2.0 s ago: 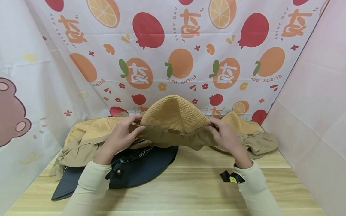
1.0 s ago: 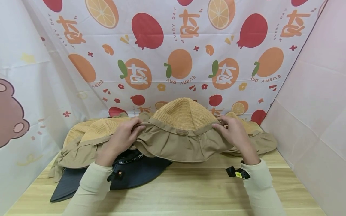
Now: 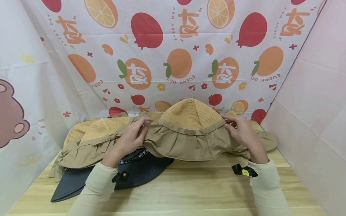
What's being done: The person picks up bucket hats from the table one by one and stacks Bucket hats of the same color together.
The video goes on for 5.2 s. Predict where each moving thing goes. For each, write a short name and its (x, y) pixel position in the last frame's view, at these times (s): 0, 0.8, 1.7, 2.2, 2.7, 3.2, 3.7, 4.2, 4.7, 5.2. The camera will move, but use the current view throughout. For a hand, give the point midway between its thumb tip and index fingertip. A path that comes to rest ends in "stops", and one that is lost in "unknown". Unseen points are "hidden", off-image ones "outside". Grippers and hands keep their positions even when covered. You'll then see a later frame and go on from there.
straw and khaki bucket hat with leather tag: (190, 130) (208, 124) (234, 123) (242, 125) (240, 128) (238, 129) (237, 129) (234, 130) stops
left hand: (141, 125) (163, 120) (190, 122) (203, 123) (202, 127) (203, 129) (215, 131) (211, 132) (210, 134) (209, 134)
right hand: (214, 121) (233, 114) (254, 114) unknown

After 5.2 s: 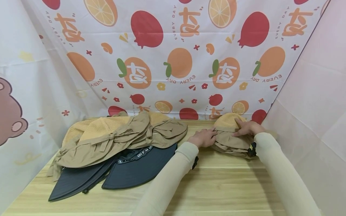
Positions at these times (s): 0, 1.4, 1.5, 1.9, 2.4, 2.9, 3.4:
left hand: (209, 134) (209, 134) (209, 134) (199, 138) (173, 139) (135, 127) (103, 122)
right hand: (225, 127) (222, 127) (219, 125) (205, 127) (199, 133) (200, 134) (201, 136)

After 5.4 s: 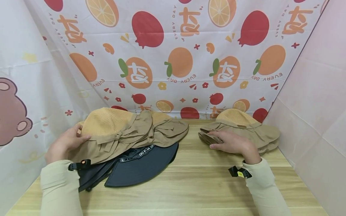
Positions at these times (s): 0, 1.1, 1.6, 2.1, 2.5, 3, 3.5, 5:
straw and khaki bucket hat with bow: hidden (116, 120) (127, 118) (143, 122) (155, 127) (167, 138) (174, 141) (179, 143)

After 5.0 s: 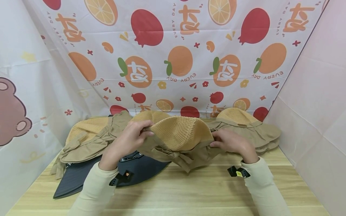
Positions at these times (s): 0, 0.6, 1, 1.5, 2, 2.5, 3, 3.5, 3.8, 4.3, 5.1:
straw and khaki bucket hat with bow: (180, 142) (181, 131) (181, 129) (185, 125) (191, 124) (195, 126) (206, 126) (218, 122) (226, 121) (239, 118) (247, 119)
left hand: (145, 134) (143, 132) (140, 130) (139, 129) (136, 130) (144, 130) (152, 130) (164, 127) (175, 120) (190, 115) (205, 116)
right hand: (201, 145) (206, 130) (207, 127) (213, 124) (219, 123) (224, 123) (233, 122) (244, 119) (252, 116) (263, 111) (268, 110)

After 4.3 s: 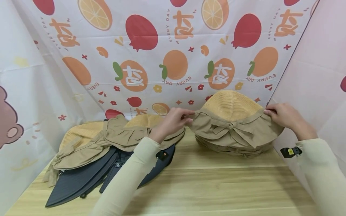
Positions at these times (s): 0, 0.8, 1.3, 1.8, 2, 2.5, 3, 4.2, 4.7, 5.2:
straw and khaki bucket hat with bow: (233, 120) (242, 121) (237, 125) (234, 126) (233, 126) (232, 127) (230, 129) (234, 124) stops
left hand: (186, 118) (200, 118) (198, 120) (198, 124) (197, 128) (203, 128) (201, 129) (166, 127) (136, 129) (118, 127)
right hand: (257, 113) (262, 112) (257, 117) (253, 118) (249, 117) (232, 116) (229, 118) (208, 121) (203, 130) (202, 132)

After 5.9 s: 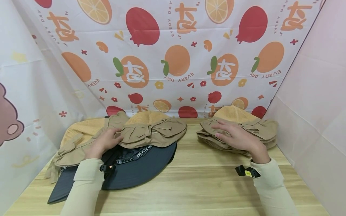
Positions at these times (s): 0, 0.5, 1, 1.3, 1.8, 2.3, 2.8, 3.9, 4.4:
straw and khaki bucket hat with ruffled brim: (148, 128) (148, 128) (148, 128) (148, 128) (148, 128) (148, 128) (149, 126) (153, 124) (154, 123)
left hand: (113, 134) (113, 133) (115, 133) (118, 134) (111, 129) (114, 128) (113, 129) (117, 120) (118, 120)
right hand: (205, 131) (205, 131) (205, 130) (206, 130) (205, 130) (205, 129) (205, 129) (202, 133) (196, 134)

